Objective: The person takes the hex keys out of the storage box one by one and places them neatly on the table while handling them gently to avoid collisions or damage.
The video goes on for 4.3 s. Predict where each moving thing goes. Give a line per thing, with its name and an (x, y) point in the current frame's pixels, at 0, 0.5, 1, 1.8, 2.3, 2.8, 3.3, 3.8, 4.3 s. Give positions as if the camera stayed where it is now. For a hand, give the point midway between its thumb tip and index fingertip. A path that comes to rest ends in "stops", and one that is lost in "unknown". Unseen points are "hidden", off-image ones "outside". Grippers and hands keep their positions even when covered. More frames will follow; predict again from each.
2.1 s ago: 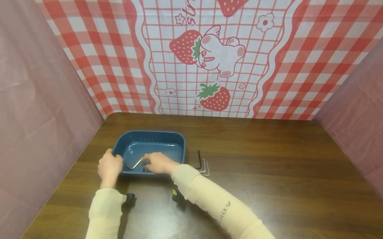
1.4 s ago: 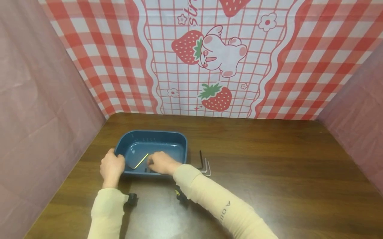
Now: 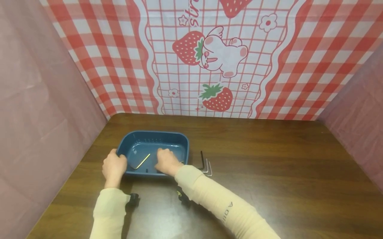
pale copper hex key: hidden hidden hidden hidden hidden (163, 152) (163, 148) (164, 149) (170, 143)
right hand: (163, 161) (163, 158) (166, 154) (169, 165) (169, 163) (169, 155) (171, 152) (173, 149) (179, 145)

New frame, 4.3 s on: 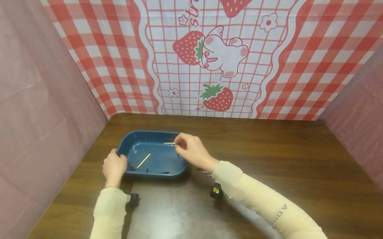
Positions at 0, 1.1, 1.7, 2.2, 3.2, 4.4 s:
pale copper hex key: (171, 143) (182, 147) (203, 153) (209, 166) (211, 169) (212, 170)
right hand: (179, 145) (192, 147) (212, 153) (220, 163) (218, 171) (221, 173)

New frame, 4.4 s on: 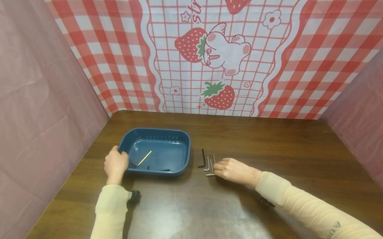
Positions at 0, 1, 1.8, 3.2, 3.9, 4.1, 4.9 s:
right hand: (222, 171) (221, 172) (197, 158) (145, 168) (142, 169) (144, 171) (146, 171)

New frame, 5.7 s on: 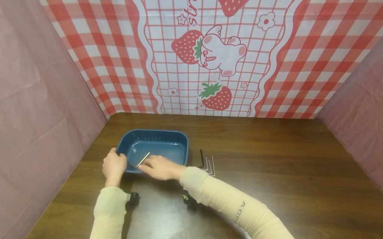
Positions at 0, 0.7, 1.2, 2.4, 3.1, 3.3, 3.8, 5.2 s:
large black hex key: hidden (152, 165) (152, 166) (164, 166) (174, 160) (178, 159) (186, 155) (218, 152)
right hand: (144, 166) (147, 169) (151, 171) (163, 163) (177, 153) (183, 151) (196, 147) (226, 151)

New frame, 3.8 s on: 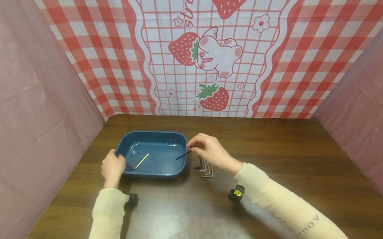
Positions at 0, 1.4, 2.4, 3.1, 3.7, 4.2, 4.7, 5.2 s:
large black hex key: (184, 155) (216, 152) (218, 159) (218, 161) (216, 162) (217, 162) (217, 164) (216, 166)
right hand: (193, 147) (223, 151) (223, 167) (222, 176) (219, 176) (219, 175) (213, 164) (188, 150)

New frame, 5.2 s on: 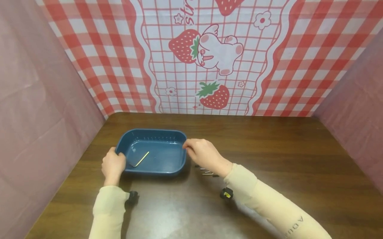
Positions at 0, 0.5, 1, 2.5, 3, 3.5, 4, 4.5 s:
gold hex key: (142, 159) (142, 159) (142, 159) (142, 159) (142, 159) (140, 162) (138, 165) (140, 167)
right hand: (188, 148) (171, 147) (162, 150) (157, 154) (156, 153) (153, 153) (147, 156) (150, 158)

